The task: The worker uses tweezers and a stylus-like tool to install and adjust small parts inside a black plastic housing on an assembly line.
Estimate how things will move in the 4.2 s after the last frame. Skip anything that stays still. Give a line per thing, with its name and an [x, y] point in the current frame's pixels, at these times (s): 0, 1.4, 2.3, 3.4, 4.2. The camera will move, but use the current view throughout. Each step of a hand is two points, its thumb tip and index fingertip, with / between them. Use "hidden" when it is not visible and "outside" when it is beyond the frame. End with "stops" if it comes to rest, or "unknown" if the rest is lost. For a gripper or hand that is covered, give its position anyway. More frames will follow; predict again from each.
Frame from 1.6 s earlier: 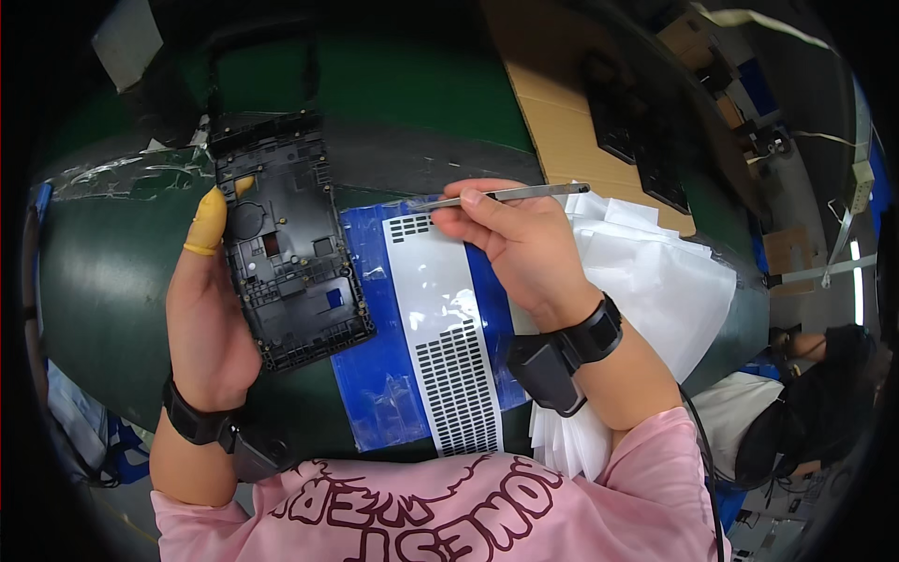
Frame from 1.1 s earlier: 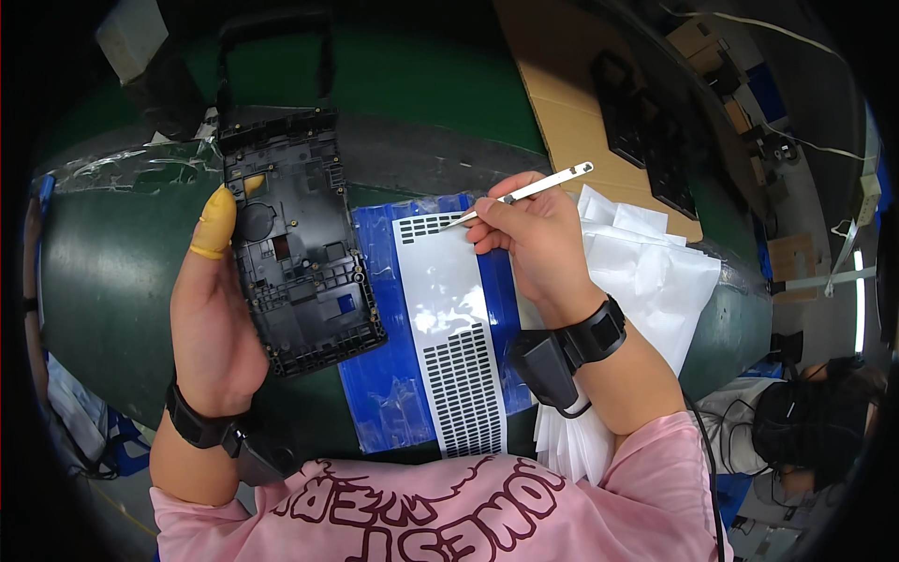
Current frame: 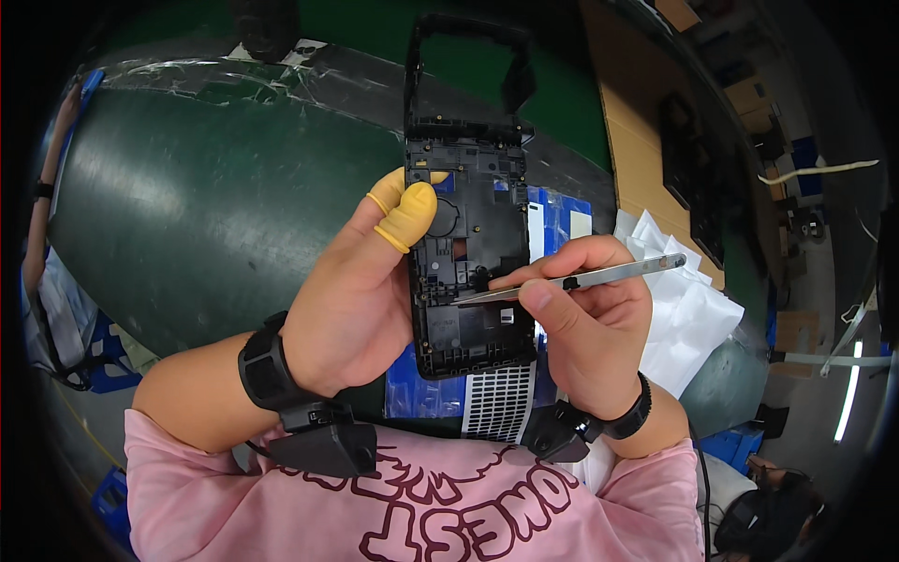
metal tweezers: [569, 282] [561, 274] [577, 206] [573, 261] [564, 259]
black plastic housing with handle: [471, 218] [465, 213] [387, 135] [467, 222] [474, 224]
left hand: [416, 181]/[459, 174] [411, 180]/[451, 169] [357, 147]/[354, 77] [402, 163]/[456, 164] [406, 169]/[463, 165]
right hand: [531, 295]/[549, 262] [530, 283]/[542, 259] [548, 202]/[556, 194] [543, 271]/[554, 241] [543, 268]/[551, 240]

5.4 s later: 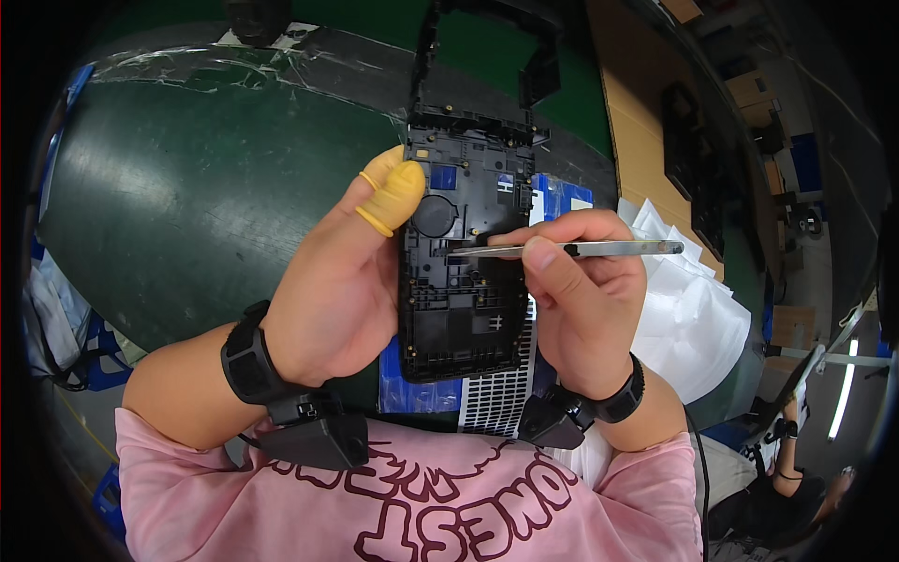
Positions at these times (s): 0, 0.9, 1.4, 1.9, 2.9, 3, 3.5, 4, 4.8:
metal tweezers: [566, 250] [562, 250] [561, 248] [560, 247] [617, 170] [659, 164] [780, 286] [830, 378] [728, 446]
black plastic housing with handle: [471, 214] [467, 215] [469, 215] [472, 215] [503, 204] [552, 241] [728, 376] [651, 343] [654, 346]
right hand: [537, 255]/[546, 231] [536, 257]/[544, 231] [540, 253]/[546, 226] [538, 254]/[543, 227] [611, 152]/[609, 148] [660, 142]/[654, 139] [856, 287]/[858, 277] [838, 386]/[839, 358] [717, 448]/[714, 424]

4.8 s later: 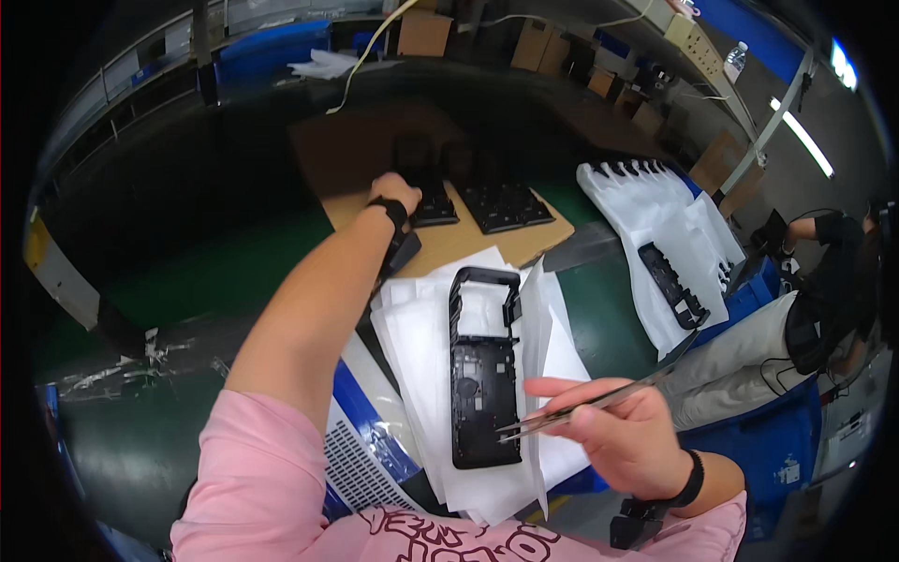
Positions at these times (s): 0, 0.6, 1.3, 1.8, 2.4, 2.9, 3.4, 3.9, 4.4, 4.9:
metal tweezers: [597, 403] [398, 443] [373, 407] [372, 409] [371, 408] [323, 452] [298, 459] [297, 457] [303, 456] [359, 415]
black plastic housing with handle: [426, 185] [233, 379] [203, 421] [211, 405] [216, 414] [232, 423] [229, 422] [227, 423] [239, 418] [181, 413]
left hand: [416, 193]/[400, 187] [176, 344]/[189, 327] [155, 404]/[168, 374] [167, 397]/[185, 372] [176, 400]/[198, 375] [201, 420]/[221, 389] [201, 434]/[219, 398] [200, 433]/[214, 396] [249, 469]/[218, 399] [198, 442]/[167, 380]
right hand: [577, 418]/[551, 401] [385, 446]/[369, 424] [357, 408]/[363, 398] [356, 414]/[361, 400] [356, 413]/[359, 401] [314, 453]/[326, 428] [292, 468]/[292, 444] [290, 464]/[291, 444] [293, 464]/[294, 445] [345, 423]/[346, 408]

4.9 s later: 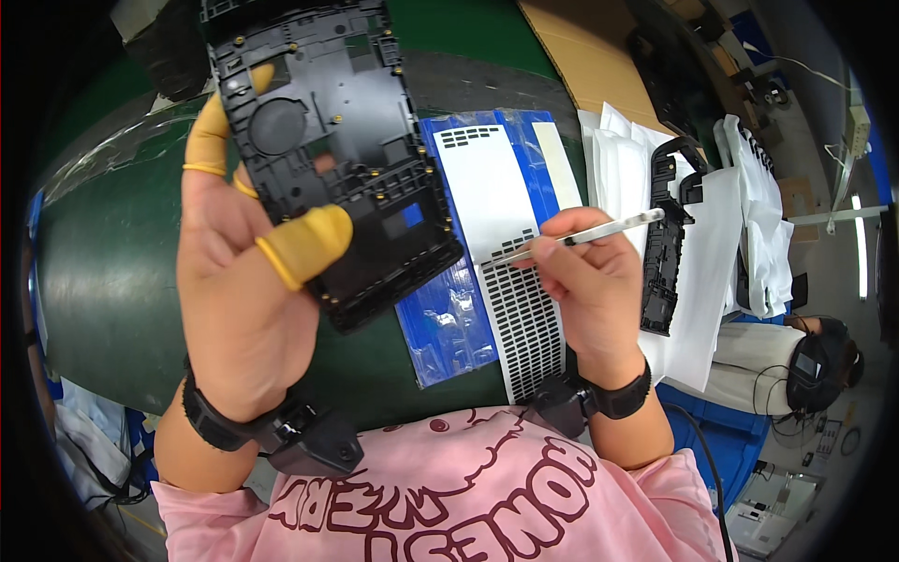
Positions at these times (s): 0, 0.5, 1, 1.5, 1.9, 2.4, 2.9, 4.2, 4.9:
metal tweezers: [576, 237] [578, 242] [576, 239] [614, 247] [563, 249] [555, 254] [557, 256] [552, 255] [651, 268]
black plastic housing with handle: [330, 133] [329, 151] [328, 159] [428, 214] [308, 230] [261, 257] [240, 269] hidden [387, 243]
left hand: [328, 214]/[278, 90] [203, 146]/[248, 106] [197, 159]/[236, 113] [363, 195]/[398, 155] [361, 201]/[403, 153] [359, 201]/[397, 151] [355, 200]/[395, 149] unknown
right hand: [547, 243]/[553, 224] [548, 244]/[552, 230] [543, 242]/[548, 228] [601, 238]/[610, 212] [534, 259]/[550, 218] [530, 250]/[540, 230] [537, 249]/[551, 230] [527, 251]/[538, 231] [675, 270]/[670, 249]

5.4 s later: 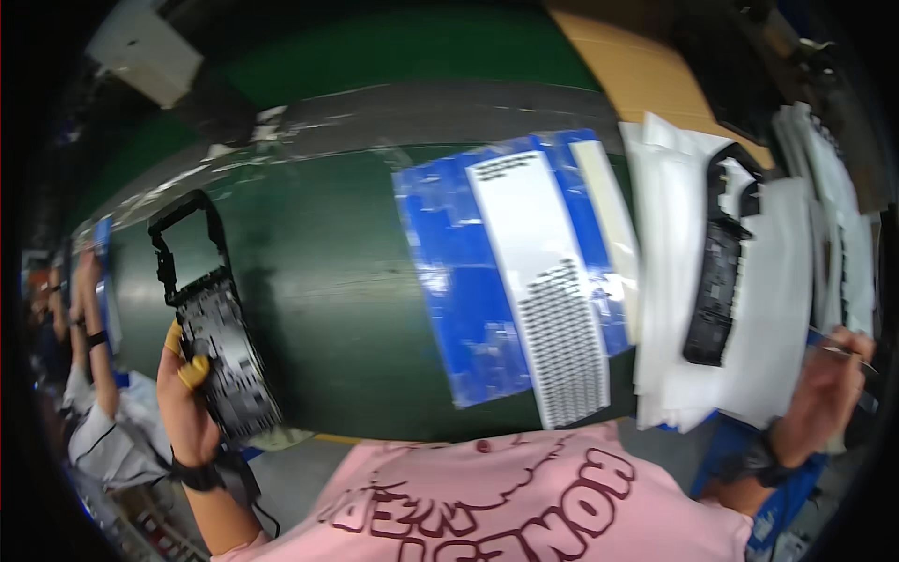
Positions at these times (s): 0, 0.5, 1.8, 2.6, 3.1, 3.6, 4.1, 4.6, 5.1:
metal tweezers: [840, 347] hidden hidden [693, 134] [686, 170] [688, 161] [679, 176] [669, 181] [682, 183]
black plastic housing with handle: [721, 260] [721, 260] outside hidden hidden hidden hidden hidden hidden
black plastic housing with handle: [214, 326] [118, 242] [105, 259] [105, 259] hidden hidden hidden hidden hidden
stack of white foam sheets: [716, 281] [702, 278] outside outside stops
left hand: [203, 350]/[195, 298] [109, 260]/[103, 240] outside [424, 153]/[453, 105] [307, 114]/[326, 94] [351, 121]/[366, 107] [330, 101]/[351, 89] [327, 111]/[344, 95] [326, 121]/[343, 104]
right hand: [849, 366]/[853, 338] [780, 290]/[776, 284] outside [667, 129]/[644, 139] [699, 124]/[678, 175] [688, 152]/[676, 148] [672, 170]/[661, 169] [681, 161]/[664, 167] [680, 167]/[664, 173]

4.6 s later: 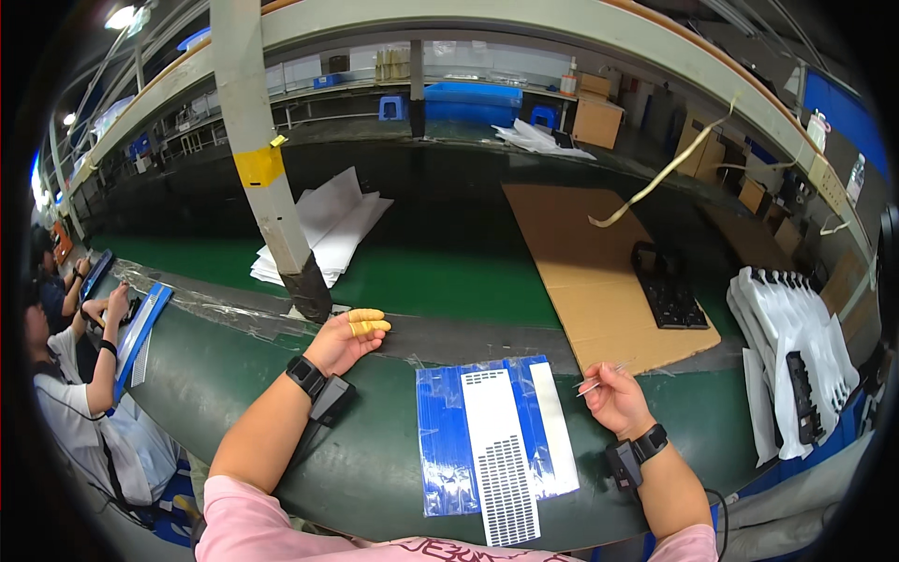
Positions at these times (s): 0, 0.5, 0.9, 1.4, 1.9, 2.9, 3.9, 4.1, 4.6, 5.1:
left hand: [366, 323]/[378, 315] [364, 330]/[377, 321] [368, 331]/[380, 323] [372, 329]/[384, 321] [373, 331]/[385, 323] [369, 330]/[380, 320] [370, 329]/[380, 321] [365, 330]/[375, 321] [575, 276]/[578, 272] [634, 276]/[621, 278]
right hand: [605, 367]/[591, 374] [604, 372]/[590, 379] [608, 375]/[596, 380] [609, 373]/[598, 378] [612, 374]/[600, 377] [602, 380]/[593, 377] [603, 380]/[593, 377] [598, 378]/[587, 375] [581, 381]/[574, 377] [569, 387]/[562, 389]

